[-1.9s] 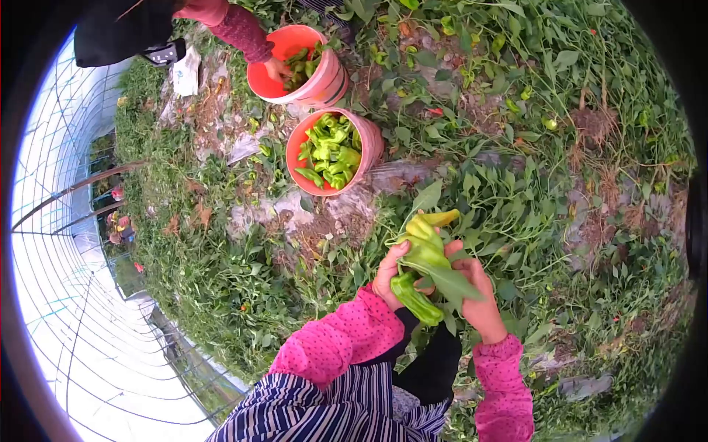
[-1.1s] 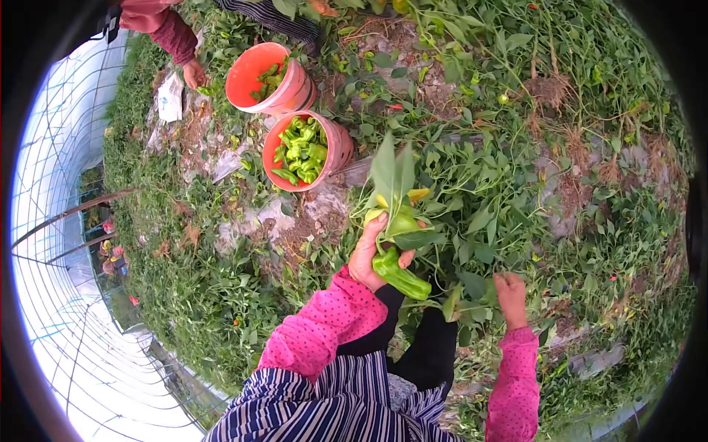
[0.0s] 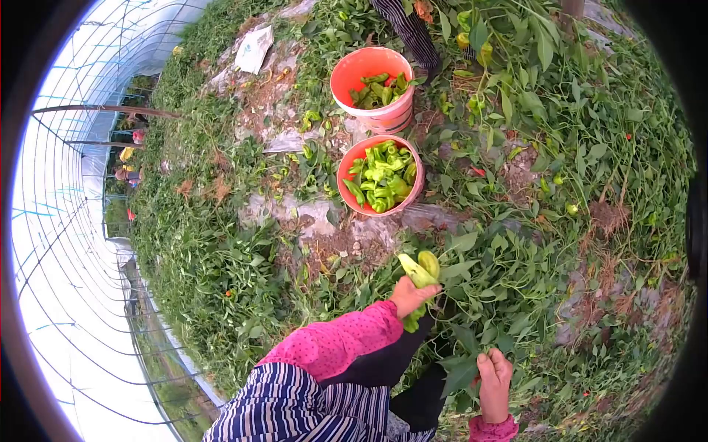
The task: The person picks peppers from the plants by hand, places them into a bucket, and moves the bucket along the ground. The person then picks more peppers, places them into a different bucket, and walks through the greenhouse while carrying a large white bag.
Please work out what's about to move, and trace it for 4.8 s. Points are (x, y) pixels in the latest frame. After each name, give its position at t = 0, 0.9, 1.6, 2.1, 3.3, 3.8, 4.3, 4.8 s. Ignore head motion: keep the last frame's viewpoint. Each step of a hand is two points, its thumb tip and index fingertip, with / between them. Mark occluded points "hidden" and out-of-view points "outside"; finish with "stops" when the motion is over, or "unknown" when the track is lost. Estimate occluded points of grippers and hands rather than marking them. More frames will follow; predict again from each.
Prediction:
left hand: (437, 289)/(436, 281) (374, 258)/(376, 254) (418, 308)/(412, 306) (468, 359)/(466, 349) (638, 324)/(632, 318) (654, 335)/(649, 330) (632, 372)/(629, 367) (599, 415)/(598, 411)
right hand: (483, 354)/(483, 369) (475, 336)/(471, 346) (460, 441)/(460, 435) outside outside outside outside (570, 436)/(568, 435)

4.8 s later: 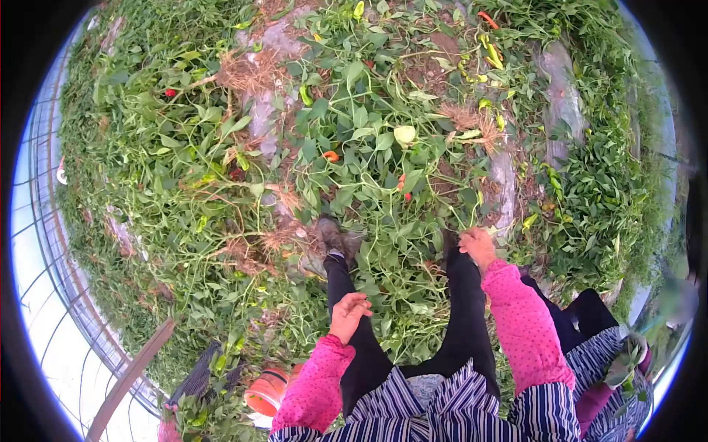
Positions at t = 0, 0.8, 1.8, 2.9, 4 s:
uprooted plant with orange pepper: (393, 177) (393, 177) (375, 187) (367, 218) (385, 242)
small red pepper: (407, 197) hidden (378, 194) (356, 213) hidden
left hand: (363, 304)/(365, 295) (382, 230)/(383, 225) (358, 220)/(356, 216) (360, 220)/(357, 213) (385, 235)/(378, 232)
right hand: (462, 233)/(461, 235) (405, 198)/(403, 185) (385, 190)/(382, 188) (375, 229)/(373, 223) (395, 254)/(389, 242)

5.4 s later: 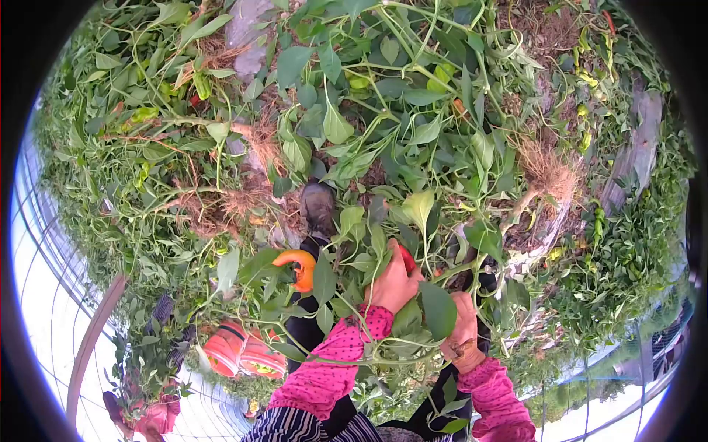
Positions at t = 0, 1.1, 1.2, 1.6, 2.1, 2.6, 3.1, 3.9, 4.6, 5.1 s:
uprooted plant with orange pepper: (415, 293) (371, 281) (371, 279) (351, 286) (360, 287) (347, 279) (367, 296) (338, 286) (285, 263) hidden
small red pepper: (405, 260) (350, 249) hidden hidden hidden hidden (393, 267) (354, 245) (281, 212) (236, 191)
bunch of light green peppers: (441, 77) (441, 77) (441, 77) (422, 114) (395, 166) (345, 210) (400, 246) (326, 236) (221, 193) (180, 174)
uprooted leafy pepper plant: (398, 72) (398, 72) (398, 72) (393, 67) (387, 105) (406, 82) (385, 191) (365, 176) stops
left hand: (415, 271)/(397, 247) (359, 251)/(374, 248) (341, 248)/(355, 241) (316, 253)/(331, 243) (339, 244)/(352, 234) (346, 231)/(365, 224) (414, 284)/(406, 246) (371, 274)/(377, 253) (295, 238)/(303, 222) (240, 167)/(233, 168)
right hand: (436, 321)/(437, 302) (444, 263)/(440, 248) (458, 209)/(447, 190) (425, 98)/(446, 93) (412, 197)/(417, 191) (463, 178)/(475, 156) (411, 267)/(413, 246) (478, 205)/(478, 199) (388, 138)/(397, 142) (416, 74)/(426, 68)

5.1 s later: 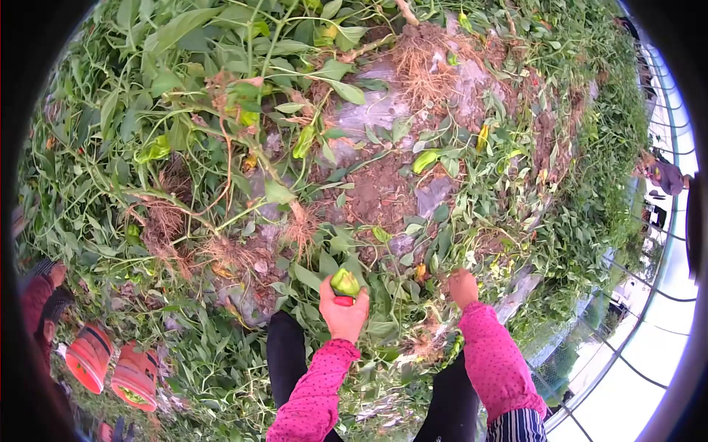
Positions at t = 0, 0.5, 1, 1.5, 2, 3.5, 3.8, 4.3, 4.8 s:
small red pepper: (344, 301) (399, 284) (394, 262) (365, 269) (329, 287) hidden hidden hidden hidden
bunch of light green peppers: (345, 284) (410, 264) (408, 243) (382, 256) (356, 280) (287, 310) (279, 312) (279, 316) (289, 311)
long green pepper: (425, 161) (425, 164) (437, 178) (385, 242) hidden hidden hidden hidden hidden
left hand: (363, 289)/(339, 277) (418, 273)/(399, 261) (421, 257)/(407, 246) (393, 273)/(375, 242) (347, 292)/(344, 258) (270, 324)/(281, 297) (263, 323)/(274, 299) (256, 326)/(269, 303) (263, 320)/(279, 301)
right hand: (450, 277)/(452, 274) (438, 162)/(437, 150) (449, 187)/(438, 194) (398, 247)/(390, 248) (414, 269)/(406, 258) (377, 269)/(370, 248) (377, 267)/(363, 254) (393, 274)/(373, 270) (370, 324)/(364, 302)

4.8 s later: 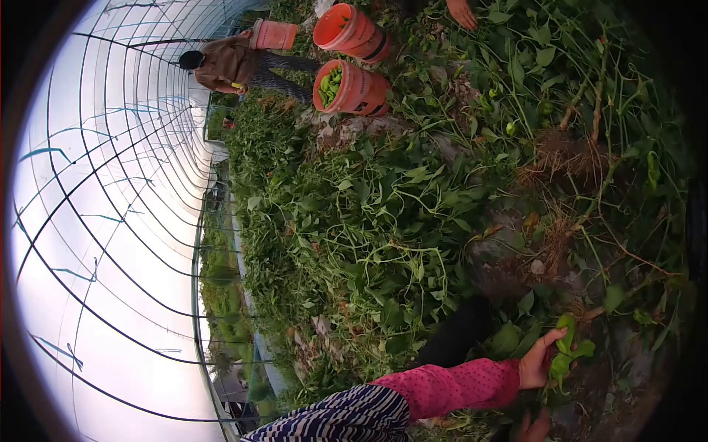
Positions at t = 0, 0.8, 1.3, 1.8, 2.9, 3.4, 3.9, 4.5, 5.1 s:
bunch of light green peppers: (565, 349) (570, 386) (548, 414) (537, 429) (531, 427) outside outside outside hidden
long green pepper: hidden (579, 389) (550, 414) (538, 430) (533, 427) outside outside outside hidden
leafy pepper branch: outside outside outside outside (577, 434) hidden hidden hidden hidden
left hand: (563, 327)/(574, 339) (577, 367)/(576, 381) (557, 408)/(548, 410) (548, 423)/(538, 426) (538, 424)/(530, 425) outside outside outside unknown
right hand: (528, 410)/(544, 400) (532, 435)/(538, 427) outside outside outside unknown

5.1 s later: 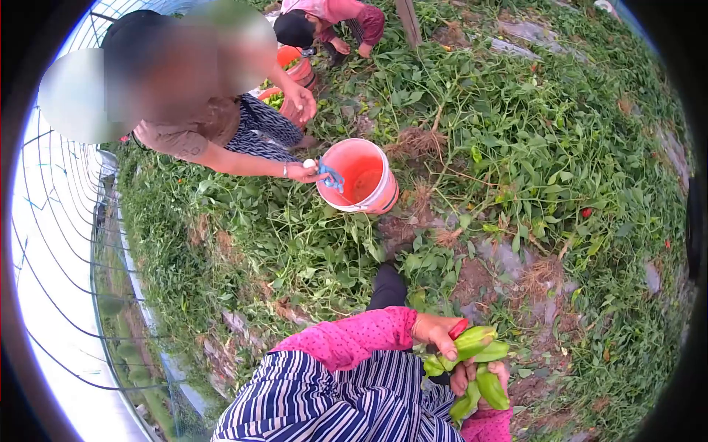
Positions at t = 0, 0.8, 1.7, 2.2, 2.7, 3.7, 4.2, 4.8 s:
small red pepper: (458, 328) (408, 279) (346, 287) (300, 240) (322, 228) (351, 271) (299, 239) (316, 276)
bunch of light green peppers: (467, 346) (417, 304) (357, 298) (310, 241) (334, 229) (366, 285) (308, 247) (330, 284)
long green pepper: (490, 351) (451, 316) hidden hidden hidden hidden hidden hidden
pair of green peppers: (480, 393) (470, 377) (452, 343) (446, 333) (445, 325) (385, 299) (321, 259) (360, 297)
left hand: (452, 360)/(474, 358) (396, 300)/(447, 307) (361, 308)/(364, 303) (311, 236)/(321, 235) (332, 220)/(344, 220) (359, 287)/(386, 276) (297, 248)/(332, 231) (326, 294)/(352, 259)
right hand: (498, 361)/(471, 360) (471, 343)/(442, 341) (485, 343)/(492, 324) (445, 317)/(457, 311) (454, 290)/(453, 297) (388, 262)/(393, 260) (324, 226)/(329, 219) (350, 261)/(365, 250)

